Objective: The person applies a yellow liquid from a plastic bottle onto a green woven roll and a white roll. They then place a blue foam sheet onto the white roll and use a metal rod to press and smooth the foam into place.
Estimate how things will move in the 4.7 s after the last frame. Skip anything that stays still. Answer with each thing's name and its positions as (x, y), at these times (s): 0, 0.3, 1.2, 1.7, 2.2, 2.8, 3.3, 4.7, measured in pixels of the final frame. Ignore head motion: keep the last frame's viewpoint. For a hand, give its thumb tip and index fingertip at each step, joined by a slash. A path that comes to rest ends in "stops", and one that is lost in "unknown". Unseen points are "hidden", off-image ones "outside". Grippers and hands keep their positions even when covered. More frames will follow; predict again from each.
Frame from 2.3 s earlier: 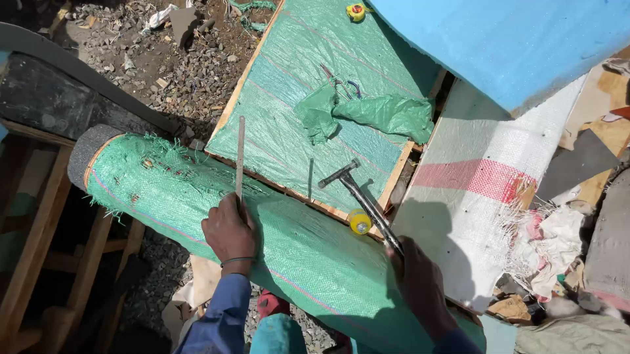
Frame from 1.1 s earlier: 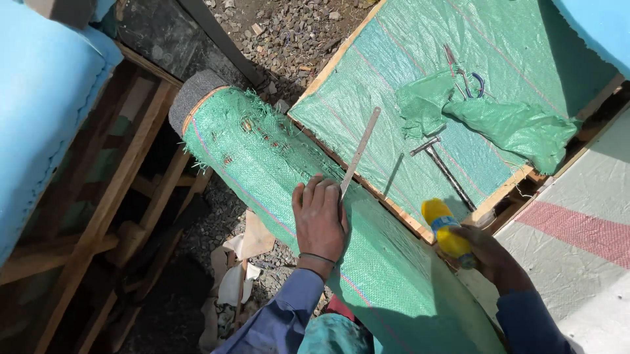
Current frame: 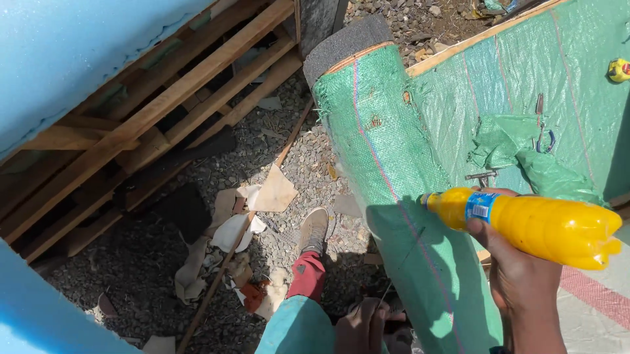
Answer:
plastic bottle of yellow liquid: (527, 222) (454, 105) outside (285, 1) (255, 38) (239, 62) (293, 156) (433, 162)
thin metal hacksaw blade: (402, 265) hidden hidden (329, 249) (321, 238) (328, 241) (317, 242) (312, 216)
left hand: (384, 310)/(390, 316) (350, 293)/(360, 295) unknown
right hand: (480, 225)/(514, 197) (410, 110)/(448, 83) outside (278, 40)/(293, 6) (271, 74)/(267, 24) (267, 90)/(254, 43) (318, 160)/(295, 133) (405, 184)/(428, 176)

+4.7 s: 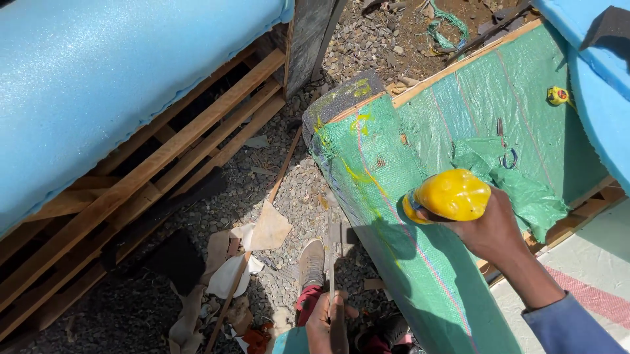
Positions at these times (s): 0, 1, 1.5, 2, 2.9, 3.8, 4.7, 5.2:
plastic bottle of yellow liquid: (448, 198) (450, 55) (445, 41) (449, 56) (374, 29) (333, 48) (469, 101) (539, 241)
thin metal hacksaw blade: (331, 254) (326, 239) (320, 236) (327, 231) (341, 237) (332, 243) (363, 245) (388, 256)
left hand: (336, 292)/(349, 295) (330, 284)/(336, 276) (325, 275)/(332, 276) (330, 267)/(338, 270) (341, 271)/(351, 278) (333, 277)/(344, 279) (360, 289)/(366, 288) (385, 302)/(390, 304)
right hand: (425, 219)/(441, 208) (432, 52)/(446, 46) (426, 40)/(437, 37) (432, 54)/(442, 51) (346, 47)/(364, 31) (313, 73)/(334, 56) (459, 97)/(460, 96) (524, 236)/(527, 233)

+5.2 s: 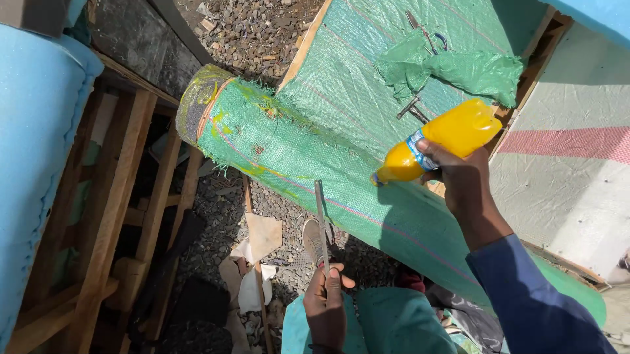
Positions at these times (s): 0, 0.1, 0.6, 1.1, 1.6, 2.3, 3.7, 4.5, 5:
plastic bottle of yellow liquid: (441, 141) (390, 128) (506, 195) (354, 115) (497, 268) (603, 311) outside outside outside
thin metal hacksaw blade: (323, 226) (329, 227) (334, 236) (311, 235) (325, 211) (362, 224) (459, 246) (504, 247) (452, 230)
left hand: (334, 271)/(345, 267) (339, 271)/(350, 269) (348, 278)/(360, 275) (332, 276)/(344, 268) (334, 263)/(344, 260) (370, 277)/(376, 272) (458, 302)/(459, 303) (493, 304)/(487, 303) (437, 283)/(432, 282)
right hand: (422, 144)/(431, 137) (368, 133)/(379, 125) (483, 195)/(508, 176) (327, 130)/(354, 131) (469, 263)/(502, 252) (586, 302)/(606, 297) outside outside outside

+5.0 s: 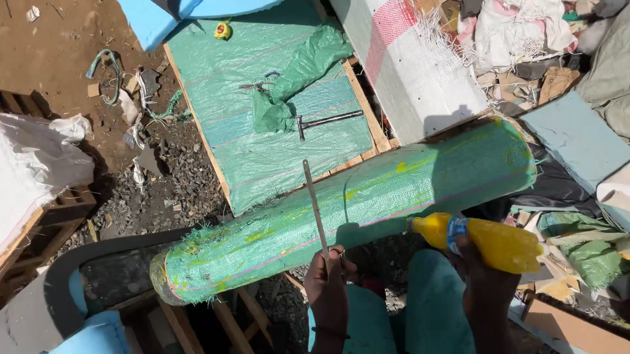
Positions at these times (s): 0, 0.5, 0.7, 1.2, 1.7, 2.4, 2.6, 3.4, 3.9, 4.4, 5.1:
plastic bottle of yellow liquid: (479, 240) (535, 232) (467, 253) (471, 248) (574, 237) (439, 266) (475, 270) (295, 306) (423, 279) (483, 152) (312, 139)
thin metal hacksaw blade: (316, 209) (339, 207) (337, 209) (330, 211) (325, 216) (318, 220) (287, 225) (224, 278) (223, 300) (300, 235) (291, 271)
left hand: (333, 253)/(346, 249) (353, 255)/(365, 254) (349, 257)/(360, 256) (341, 259)/(351, 254) (337, 259)/(349, 259) (330, 268)/(338, 260) (306, 267)/(317, 261) (256, 303)/(264, 295) (254, 321)/(263, 313) (324, 275)/(335, 268) (320, 302)/(339, 308)
right hand: (463, 239)/(495, 226) (518, 226)/(559, 229) (452, 250)/(477, 243) (463, 247)/(487, 243) (565, 226)/(582, 231) (432, 265)/(452, 259) (463, 263)/(484, 267) (284, 324)/(286, 285) (432, 281)/(404, 272) (458, 162)/(481, 144) (304, 149)/(308, 136)

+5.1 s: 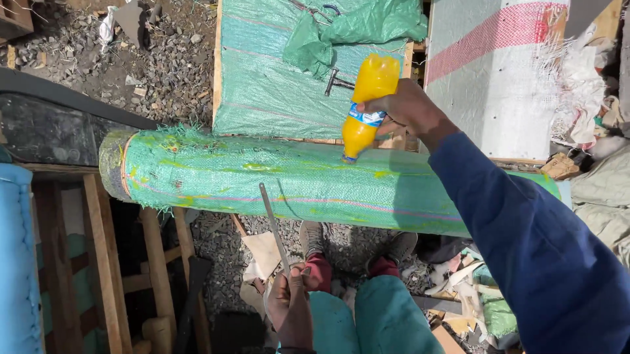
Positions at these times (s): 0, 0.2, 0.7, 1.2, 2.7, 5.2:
plastic bottle of yellow liquid: (369, 104) (474, 113) (250, 94) (494, 198) outside outside
thin metal hacksaw blade: (275, 228) (261, 234) (234, 230) (252, 198) outside outside
left hand: (295, 271)/(310, 285) (282, 276)/(294, 293) (255, 268)/(277, 274) (275, 243)/(284, 240) outside outside
right hand: (357, 111)/(363, 98) (460, 119)/(471, 114) (237, 100)/(248, 86) (526, 190)/(498, 182) unknown

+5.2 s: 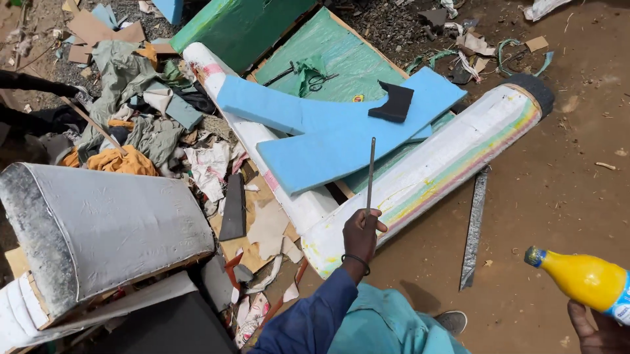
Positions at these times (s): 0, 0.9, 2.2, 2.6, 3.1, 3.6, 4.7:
plastic bottle of yellow liquid: (586, 281) (590, 95) (512, 49) (493, 57) (484, 62) (367, 152) (305, 212)
thin metal hacksaw blade: (371, 177) (375, 145) (457, 151) (458, 173) (441, 195) (419, 227) (397, 259)
left hand: (373, 212)/(382, 215) (397, 171)/(403, 172) (489, 159)/(492, 160) (489, 181)/(492, 182) (473, 202)/(477, 201) (450, 230)/(452, 227) (423, 262)/(425, 256)
right hand: (628, 302)/(620, 275) (573, 102)/(586, 89) (507, 58)/(503, 53) (489, 66)/(484, 62) (480, 72)/(477, 64) (365, 160)/(364, 154) (304, 225)/(302, 215)

